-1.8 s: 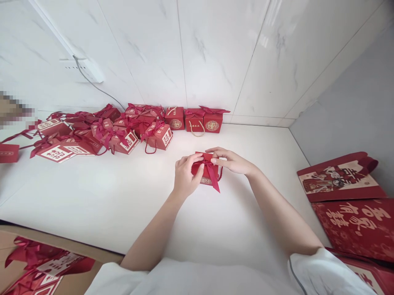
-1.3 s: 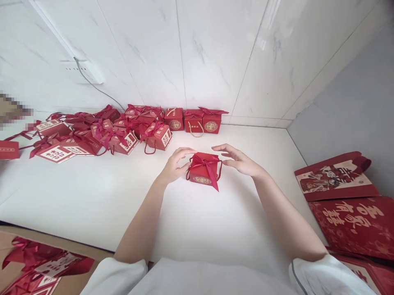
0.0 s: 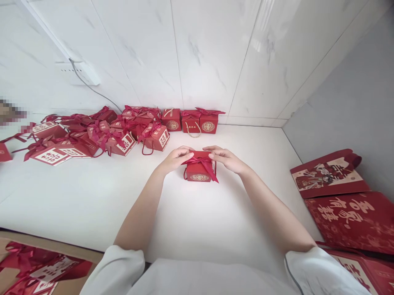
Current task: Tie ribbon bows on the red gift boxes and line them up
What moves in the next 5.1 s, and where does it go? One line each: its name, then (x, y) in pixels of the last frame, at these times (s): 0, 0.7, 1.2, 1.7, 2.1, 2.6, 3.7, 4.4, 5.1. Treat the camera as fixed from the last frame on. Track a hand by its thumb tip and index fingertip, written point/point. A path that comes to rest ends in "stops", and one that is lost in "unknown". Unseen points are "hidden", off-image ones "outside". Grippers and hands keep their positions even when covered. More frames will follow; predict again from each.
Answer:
left hand: (194, 153)/(194, 161) (193, 158)/(202, 156) (200, 155)/(201, 160) (199, 158)/(199, 161) (198, 158)/(199, 161) (199, 162)/(199, 162) (203, 164)/(203, 163) (198, 167)/(197, 169) (189, 179)/(181, 175)
right hand: (210, 155)/(213, 164) (189, 163)/(187, 167) (210, 177)/(206, 180) (191, 173)/(191, 177) (190, 176)/(187, 169) (189, 183)/(186, 186) (207, 159)/(213, 164) (204, 158)/(214, 164) (202, 161)/(211, 166)

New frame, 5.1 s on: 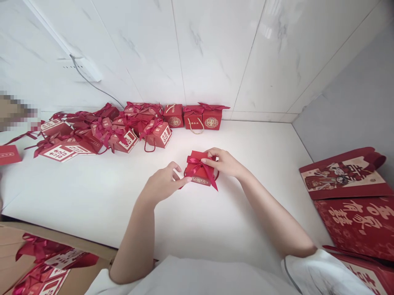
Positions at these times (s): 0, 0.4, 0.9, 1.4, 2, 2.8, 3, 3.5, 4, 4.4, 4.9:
left hand: (189, 178)/(182, 173) (201, 159)/(201, 158) (203, 165)/(203, 165) (196, 161)/(194, 161) (195, 159)/(191, 165) (194, 156)/(189, 168) (194, 156)/(188, 167) (192, 155)/(187, 166) (193, 155)/(189, 168) (199, 154)/(200, 153) (202, 160)/(203, 159)
right hand: (203, 159)/(213, 164) (207, 155)/(212, 164) (209, 155)/(212, 164) (211, 155)/(211, 163) (210, 155)/(214, 164) (210, 155)/(215, 165) (210, 153)/(216, 163) (212, 151)/(217, 162) (211, 151)/(216, 161) (222, 139)/(221, 156) (214, 162)/(222, 174)

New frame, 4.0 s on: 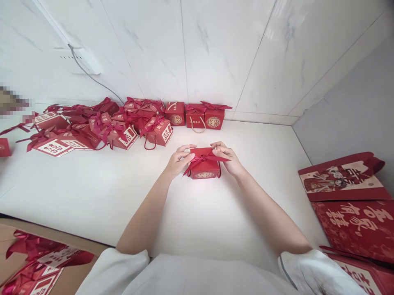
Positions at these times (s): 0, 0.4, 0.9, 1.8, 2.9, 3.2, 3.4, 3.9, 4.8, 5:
left hand: (195, 154)/(191, 167) (202, 153)/(202, 152) (204, 159)/(205, 158) (196, 145)/(197, 145) (206, 160)/(205, 159) (203, 156)/(202, 152) (189, 145)/(189, 145) (207, 156)/(203, 156) (198, 150)/(197, 151) (204, 160)/(204, 158)
right hand: (214, 150)/(218, 160) (226, 139)/(224, 155) (217, 161)/(225, 174) (226, 149)/(226, 149) (191, 179)/(185, 179) (191, 184)/(185, 174) (227, 133)/(223, 146) (211, 150)/(217, 158) (214, 159)/(224, 178) (208, 179)/(213, 192)

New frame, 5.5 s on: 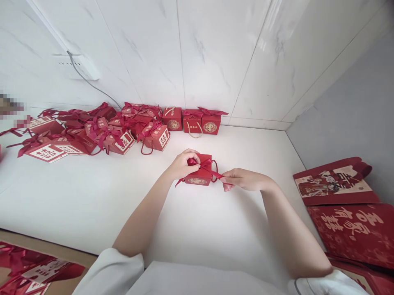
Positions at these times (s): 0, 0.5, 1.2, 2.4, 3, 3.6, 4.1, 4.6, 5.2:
left hand: (199, 166)/(199, 165) (192, 165)/(198, 160) (199, 167)/(199, 167) (195, 160)/(193, 166) (196, 161)/(195, 169) (197, 165)/(192, 171) (193, 156)/(190, 164) (190, 153)/(186, 162) (189, 152)/(188, 162)
right hand: (222, 181)/(226, 192) (192, 185)/(189, 182) (186, 185)/(181, 187) (203, 160)/(208, 166) (203, 158)/(209, 168) (203, 158)/(207, 169) (206, 153)/(206, 163) (210, 150)/(212, 161) (211, 151)/(213, 162)

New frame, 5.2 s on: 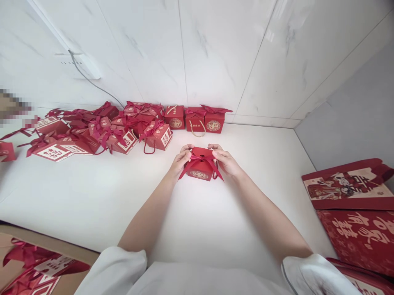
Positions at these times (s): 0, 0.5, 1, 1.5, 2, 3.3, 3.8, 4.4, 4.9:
red gift box with ribbon bow: (200, 164) (202, 163) (202, 162) (203, 162) (202, 162) (199, 155) stops
left hand: (191, 152)/(190, 162) (193, 148)/(196, 156) (202, 151)/(202, 151) (202, 156)/(202, 155) (201, 157)/(203, 157) (198, 169)/(180, 139) (169, 147)/(174, 141) (190, 146)/(193, 144) (193, 147)/(194, 146)
right hand: (214, 152)/(216, 162) (215, 142)/(207, 147) (206, 139)/(205, 148) (212, 163)/(216, 159) (214, 172)/(212, 176) unknown

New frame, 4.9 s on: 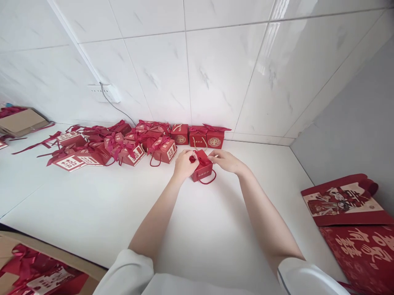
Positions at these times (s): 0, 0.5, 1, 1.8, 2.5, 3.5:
red gift box with ribbon bow: (201, 166) (204, 171) (205, 168) (207, 169) (206, 167) (153, 187)
left hand: (197, 160)/(198, 159) (198, 165)/(200, 160) (196, 164)/(200, 163) (206, 162)/(204, 158) (209, 176)/(201, 151) (148, 202)/(147, 173)
right hand: (209, 157)/(208, 161) (204, 151)/(200, 156) (208, 161)/(207, 153) (209, 159)/(204, 156) (226, 161)/(223, 160) (234, 170)/(230, 166)

